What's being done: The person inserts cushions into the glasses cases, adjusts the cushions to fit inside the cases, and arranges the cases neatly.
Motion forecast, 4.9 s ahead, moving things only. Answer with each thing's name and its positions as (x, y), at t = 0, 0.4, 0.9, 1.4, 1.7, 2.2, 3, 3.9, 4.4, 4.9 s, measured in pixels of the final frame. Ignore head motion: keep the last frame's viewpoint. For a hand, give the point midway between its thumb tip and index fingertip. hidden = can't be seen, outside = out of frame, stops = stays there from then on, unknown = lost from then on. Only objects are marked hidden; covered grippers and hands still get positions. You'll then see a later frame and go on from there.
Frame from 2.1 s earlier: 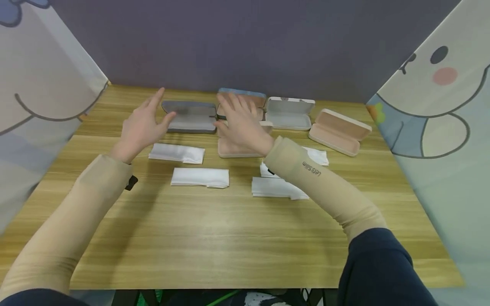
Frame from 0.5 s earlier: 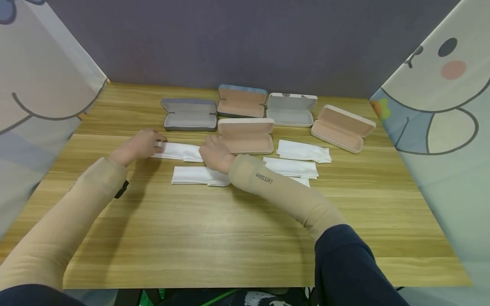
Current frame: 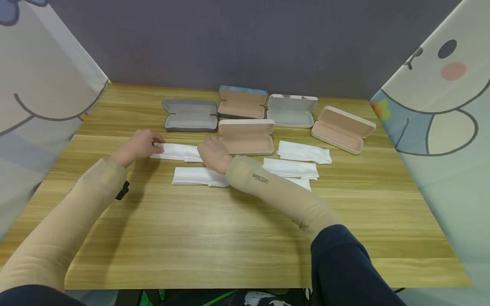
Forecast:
folded white cloth cushion: (178, 152) (177, 154) (179, 153) (191, 139) (209, 133) (239, 133) (245, 143) stops
left hand: (158, 146) (155, 151) (155, 151) (165, 137) (180, 133) (212, 132) (222, 141) (218, 143) (216, 140) (217, 124)
right hand: (203, 155) (202, 155) (206, 148) (221, 133) (241, 127) (270, 129) (273, 139) (270, 143) (273, 140) (272, 122)

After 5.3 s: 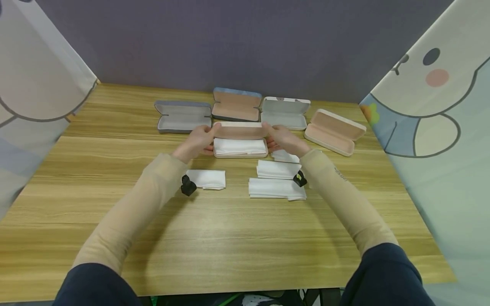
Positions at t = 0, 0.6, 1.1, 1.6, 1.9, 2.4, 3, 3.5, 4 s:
cream glasses case with lettering: (240, 139) (241, 141) (240, 144) (240, 145) (240, 145) (240, 146) (240, 146) (239, 146) (234, 149)
left hand: (212, 125) (214, 130) (213, 133) (213, 136) (214, 138) (213, 147) (213, 145) (213, 145) (208, 149)
right hand: (266, 125) (263, 129) (262, 136) (263, 137) (262, 140) (261, 144) (261, 144) (260, 144) (255, 146)

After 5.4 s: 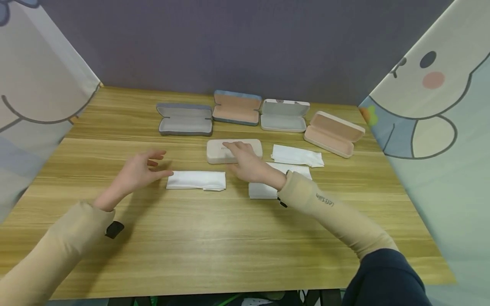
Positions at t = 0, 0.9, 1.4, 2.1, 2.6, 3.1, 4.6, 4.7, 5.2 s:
folded white cloth cushion: (196, 180) (197, 179) (198, 180) (200, 179) (194, 158) (188, 132) (183, 124) stops
left hand: (164, 163) (165, 179) (168, 181) (170, 178) (162, 157) (156, 130) (154, 122) stops
right hand: (223, 154) (216, 180) (218, 178) (219, 176) (217, 155) (209, 128) (202, 120) stops

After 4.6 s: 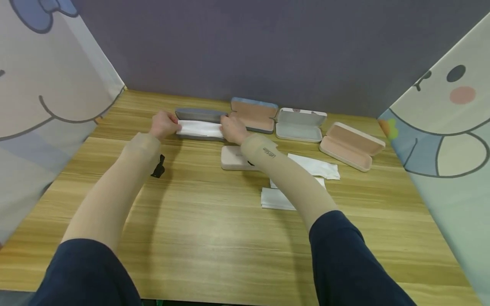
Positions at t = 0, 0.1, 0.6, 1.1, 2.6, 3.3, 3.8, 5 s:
grey glasses case: (201, 123) (201, 123) (201, 123) (202, 125) (202, 128) (203, 130) (203, 131) (179, 139)
left hand: (173, 126) (174, 126) (175, 126) (172, 114) (174, 115) (174, 120) (176, 127) (150, 139)
right hand: (219, 125) (219, 125) (219, 126) (224, 123) (223, 116) (224, 126) (221, 131) (199, 134)

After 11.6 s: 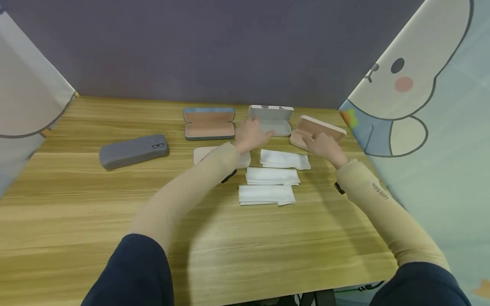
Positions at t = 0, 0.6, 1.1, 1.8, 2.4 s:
folded white cloth cushion: (285, 160) (285, 160) (285, 161) (287, 161) (278, 140)
left hand: (267, 125) (262, 147) (266, 153) (266, 153) (254, 137)
right hand: (309, 135) (310, 161) (307, 159) (313, 162) (308, 139)

